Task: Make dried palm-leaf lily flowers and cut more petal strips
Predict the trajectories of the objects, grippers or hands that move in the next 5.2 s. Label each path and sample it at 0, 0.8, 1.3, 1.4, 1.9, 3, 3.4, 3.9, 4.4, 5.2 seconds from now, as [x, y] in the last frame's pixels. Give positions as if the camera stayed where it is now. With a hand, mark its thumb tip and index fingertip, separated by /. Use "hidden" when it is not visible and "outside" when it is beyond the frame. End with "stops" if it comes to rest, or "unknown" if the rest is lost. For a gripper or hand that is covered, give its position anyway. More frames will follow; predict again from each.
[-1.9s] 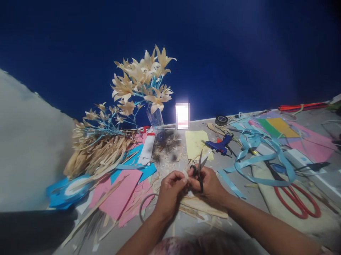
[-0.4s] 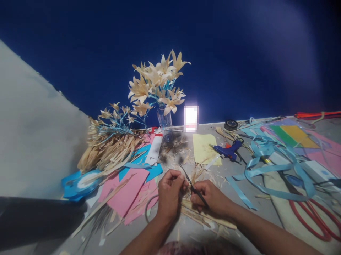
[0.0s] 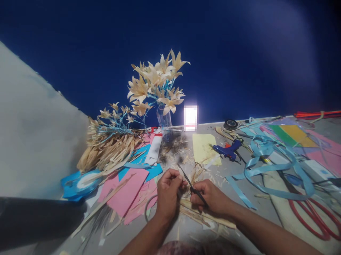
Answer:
black-handled scissors: [192, 188] [207, 176] [193, 188] [192, 188] [192, 191] [192, 191] [203, 174] [210, 177] [206, 174] [206, 168]
small dried leaf petal: [183, 179] [191, 179] [176, 173] [175, 172] [176, 172] [178, 175] [185, 180] [192, 180] [183, 170] hidden
left hand: [183, 175]/[179, 177] [193, 182]/[189, 183] [178, 171]/[175, 175] [178, 171]/[175, 175] [178, 171]/[175, 174] [179, 175]/[177, 176] [187, 180]/[183, 183] [198, 186]/[193, 187] [188, 173]/[181, 174] [183, 152]/[179, 151]
right hand: [187, 200]/[198, 205] [192, 186]/[196, 181] [190, 203]/[195, 204] [191, 205]/[196, 205] [188, 203]/[199, 208] [190, 204]/[201, 210] [191, 190]/[195, 186] [193, 186]/[198, 183] [193, 184]/[197, 180] [196, 178]/[199, 177]

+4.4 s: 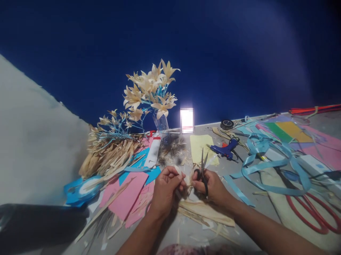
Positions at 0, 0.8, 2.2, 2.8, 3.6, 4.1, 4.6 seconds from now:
black-handled scissors: [202, 174] [203, 169] [203, 168] [212, 159] [216, 157] [203, 171] [198, 188]
left hand: [184, 174]/[178, 175] [180, 153]/[176, 153] [181, 143]/[179, 142] [167, 170]/[167, 171] [155, 198]/[155, 198] [160, 194]/[162, 195] unknown
right hand: [190, 184]/[194, 180] [193, 178]/[196, 178] [195, 177]/[197, 177] [200, 167]/[202, 168] [203, 161]/[206, 160] [198, 183]/[202, 182] [203, 202]/[206, 195]

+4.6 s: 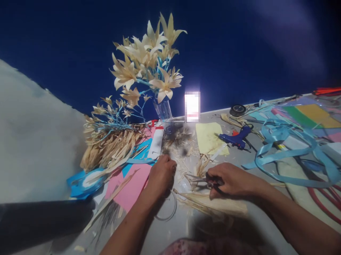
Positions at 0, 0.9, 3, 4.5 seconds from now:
black-handled scissors: [207, 180] [216, 161] [234, 171] [227, 180]
wide dried palm leaf: [216, 205] [216, 205] [168, 183] [156, 189]
right hand: [213, 195]/[217, 188] [207, 171]/[211, 169] [224, 180]/[227, 177] [240, 191]/[232, 183]

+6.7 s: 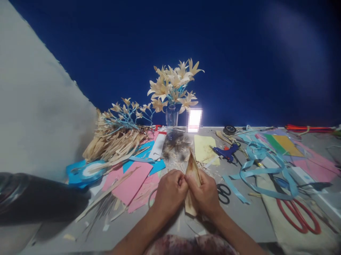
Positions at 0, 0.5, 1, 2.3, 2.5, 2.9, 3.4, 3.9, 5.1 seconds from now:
wide dried palm leaf: [192, 183] [234, 182] [238, 193] [192, 184] [194, 186] [173, 187] [164, 186] [184, 188] [183, 201]
thin dried leaf sliver: hidden [168, 178] [181, 166] hidden hidden hidden hidden hidden hidden
thin dried leaf sliver: hidden hidden hidden hidden hidden [208, 180] [195, 171] hidden hidden
left hand: [180, 178]/[181, 185] [167, 164]/[164, 168] [178, 163]/[175, 156] [190, 165]/[186, 177] [194, 173]/[190, 184] [167, 167]/[164, 179] [161, 165]/[160, 176] [178, 164]/[178, 174] unknown
right hand: [187, 177]/[190, 184] [226, 167]/[226, 170] [233, 174]/[232, 181] [198, 189]/[201, 202] [196, 189]/[199, 201] [208, 174]/[204, 180] [200, 158]/[196, 160] [187, 169]/[188, 181] [179, 187]/[190, 198]

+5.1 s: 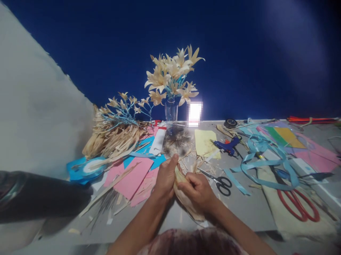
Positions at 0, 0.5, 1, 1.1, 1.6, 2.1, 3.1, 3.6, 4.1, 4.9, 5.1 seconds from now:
wide dried palm leaf: [185, 194] [183, 194] [186, 180] [186, 181] [183, 188] [186, 184] [188, 175] [187, 173] [187, 178] [173, 169] [176, 169]
right hand: [180, 181]/[192, 191] [183, 170]/[187, 180] [193, 161]/[190, 167] [191, 165]/[187, 168] [180, 183]/[188, 191] [187, 185]/[187, 184] [185, 180]/[190, 185] [187, 175]/[188, 181] [188, 172]/[189, 174] [202, 175]/[204, 177] [208, 172]/[207, 176]

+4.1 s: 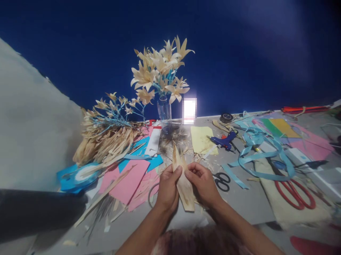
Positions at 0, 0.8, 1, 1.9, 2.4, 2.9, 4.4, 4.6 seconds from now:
wide dried palm leaf: [183, 181] [168, 172] [170, 171] [176, 169] stops
narrow dried leaf strip: hidden [205, 175] [208, 172] [189, 187] [197, 197] [200, 186] stops
left hand: [185, 166]/[185, 165] [163, 154]/[164, 154] [165, 154]/[164, 154] [166, 166]/[163, 170] [200, 195]/[193, 203] [191, 179]/[186, 189] [195, 189]/[191, 196] [194, 187]/[189, 194]
right hand: [184, 173]/[186, 174] [199, 175]/[201, 176] [205, 171]/[205, 175] [200, 191]/[203, 197] [202, 199]/[202, 205] [214, 183]/[215, 188] [194, 190]/[196, 184] [206, 185]/[203, 181]

